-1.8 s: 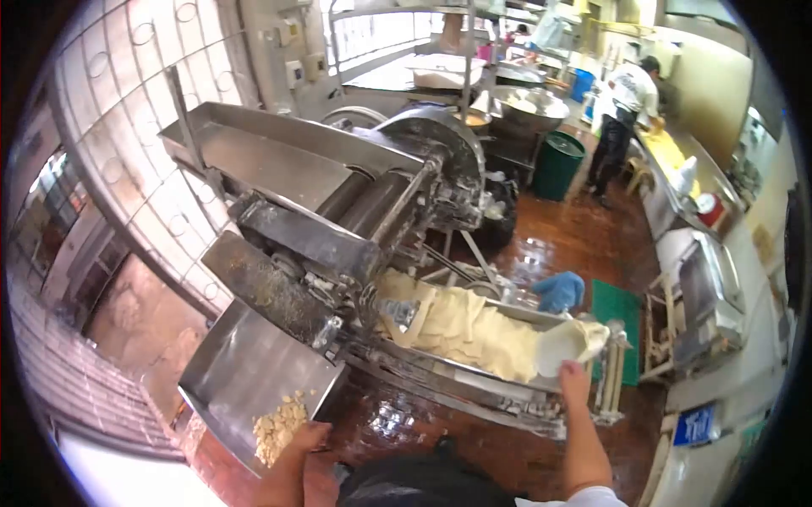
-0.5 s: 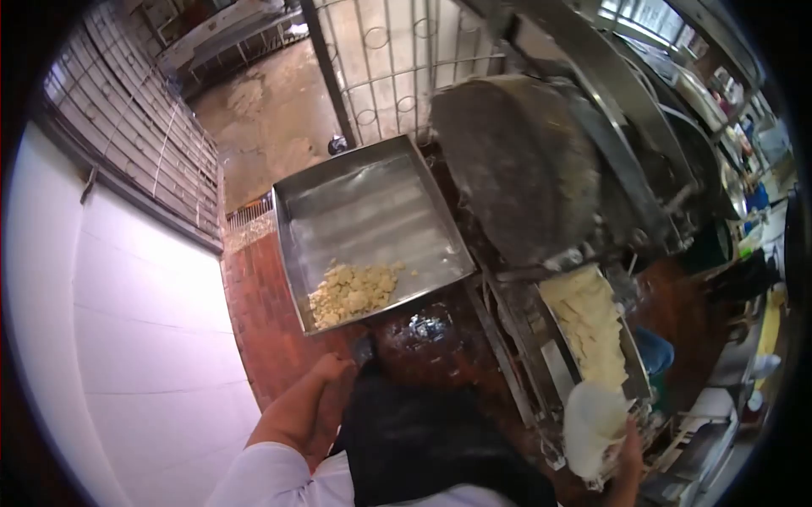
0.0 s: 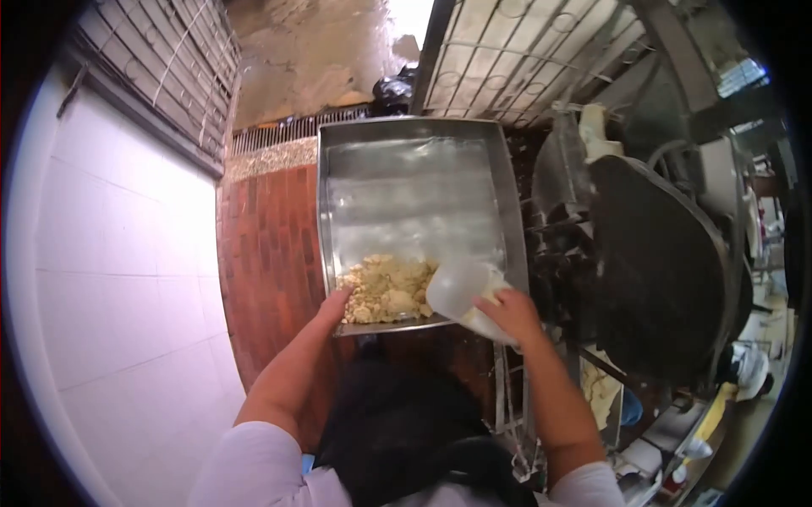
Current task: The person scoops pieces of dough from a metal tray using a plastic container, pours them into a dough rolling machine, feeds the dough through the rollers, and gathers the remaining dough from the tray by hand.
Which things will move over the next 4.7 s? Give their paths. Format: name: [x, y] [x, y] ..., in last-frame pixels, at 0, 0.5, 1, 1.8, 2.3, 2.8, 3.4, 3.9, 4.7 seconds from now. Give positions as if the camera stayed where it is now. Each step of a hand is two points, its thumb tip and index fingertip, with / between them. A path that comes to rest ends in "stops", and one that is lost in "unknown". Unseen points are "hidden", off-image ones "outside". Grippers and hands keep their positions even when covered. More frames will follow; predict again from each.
white plastic jug scoop: [472, 298] [456, 264] [445, 277] [428, 280] [437, 272] [423, 278] [447, 265] [437, 260] [749, 399]
pile of dough pieces: [387, 289] [387, 289] [381, 270] [389, 279] [405, 281] [403, 291] [444, 263] [435, 256] [774, 356]
left hand: [354, 287]/[354, 292] [368, 291]/[347, 295] [426, 282]/[426, 292] [387, 283]/[381, 280] [380, 279]/[370, 273] [391, 288]/[388, 295] [399, 228]/[408, 239] [343, 205]/[370, 200] [369, 275]/[357, 280]
right hand: [477, 301]/[497, 305] [435, 291]/[452, 283] [429, 297]/[448, 296] [402, 299]/[423, 302] [433, 285]/[448, 280] [414, 301]/[432, 294] [468, 287]/[465, 282] [468, 296]/[466, 290] unknown

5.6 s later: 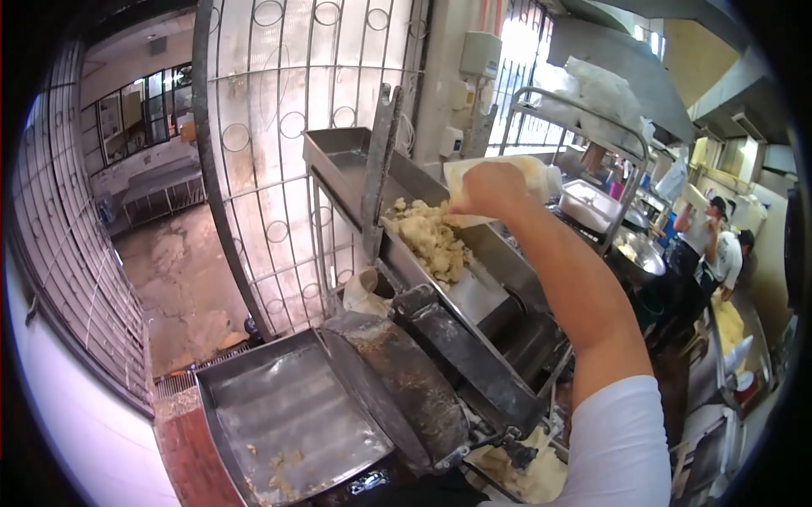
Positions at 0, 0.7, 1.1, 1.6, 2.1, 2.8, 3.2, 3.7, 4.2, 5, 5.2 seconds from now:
white plastic jug scoop: [501, 185] [522, 195] [163, 377] [304, 428] [288, 443] [311, 451] [297, 462] [292, 464] [296, 466] [291, 456] [305, 468]
small batch of dough bits: [284, 472] [284, 472] [284, 472] [284, 472] [285, 468] [307, 480] [289, 476] [288, 482] [286, 488] [274, 450] [276, 463]
left hand: [283, 492]/[285, 501] outside [248, 488]/[249, 494] [244, 435]/[244, 436] [275, 451]/[279, 453] [312, 489]/[311, 491] [285, 481]/[282, 478] [307, 492]/[309, 487] [289, 494]/[287, 494] [272, 481]/[272, 488] [281, 463]/[281, 469]
right hand: [456, 212]/[481, 191] [589, 201]/[598, 172] [200, 389]/[219, 362] [305, 447]/[320, 438] [287, 459]/[300, 452] [320, 469]/[323, 459] [301, 476]/[307, 469] [295, 483]/[299, 475] [297, 484]/[303, 477] [298, 468]/[314, 468] [330, 484]/[340, 486]

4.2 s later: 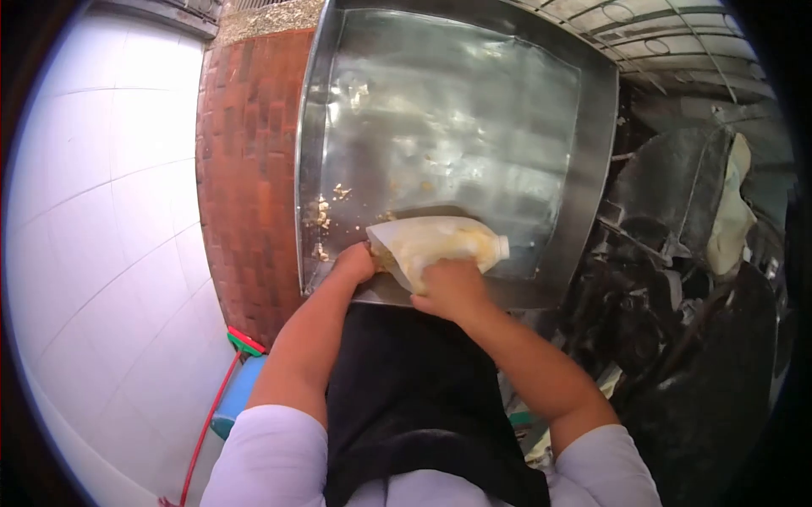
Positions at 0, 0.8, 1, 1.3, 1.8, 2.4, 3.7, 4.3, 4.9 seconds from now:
white plastic jug scoop: [434, 248] [516, 372] outside outside hidden hidden [775, 201] [763, 202] [763, 202]
small batch of dough bits: [383, 262] [512, 373] outside outside hidden hidden hidden hidden hidden
left hand: [376, 261]/[369, 251] [367, 237]/[358, 245] [413, 232]/[402, 235] [461, 222]/[452, 215] [407, 298]/[397, 296] [443, 286]/[437, 288] [771, 168]/[764, 160] [708, 141]/[689, 125] [319, 379]/[318, 371]
right hand: [421, 298]/[435, 284] [520, 430]/[528, 409] outside unknown

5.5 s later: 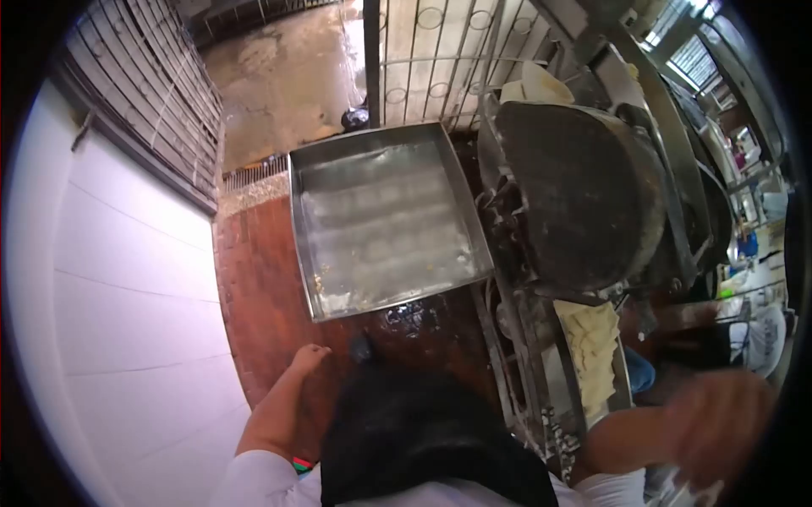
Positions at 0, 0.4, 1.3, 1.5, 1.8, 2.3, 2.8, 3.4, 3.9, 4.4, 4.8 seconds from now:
square metal tray: [387, 222] [382, 221] [386, 241] stops
fine dough crumbs: [325, 281] [325, 281] [325, 281] [342, 279] [340, 288] [340, 288] [349, 304] [339, 305] [331, 291] stops
left hand: [328, 345]/[326, 354] [290, 272]/[295, 286] [298, 261]/[304, 276] stops

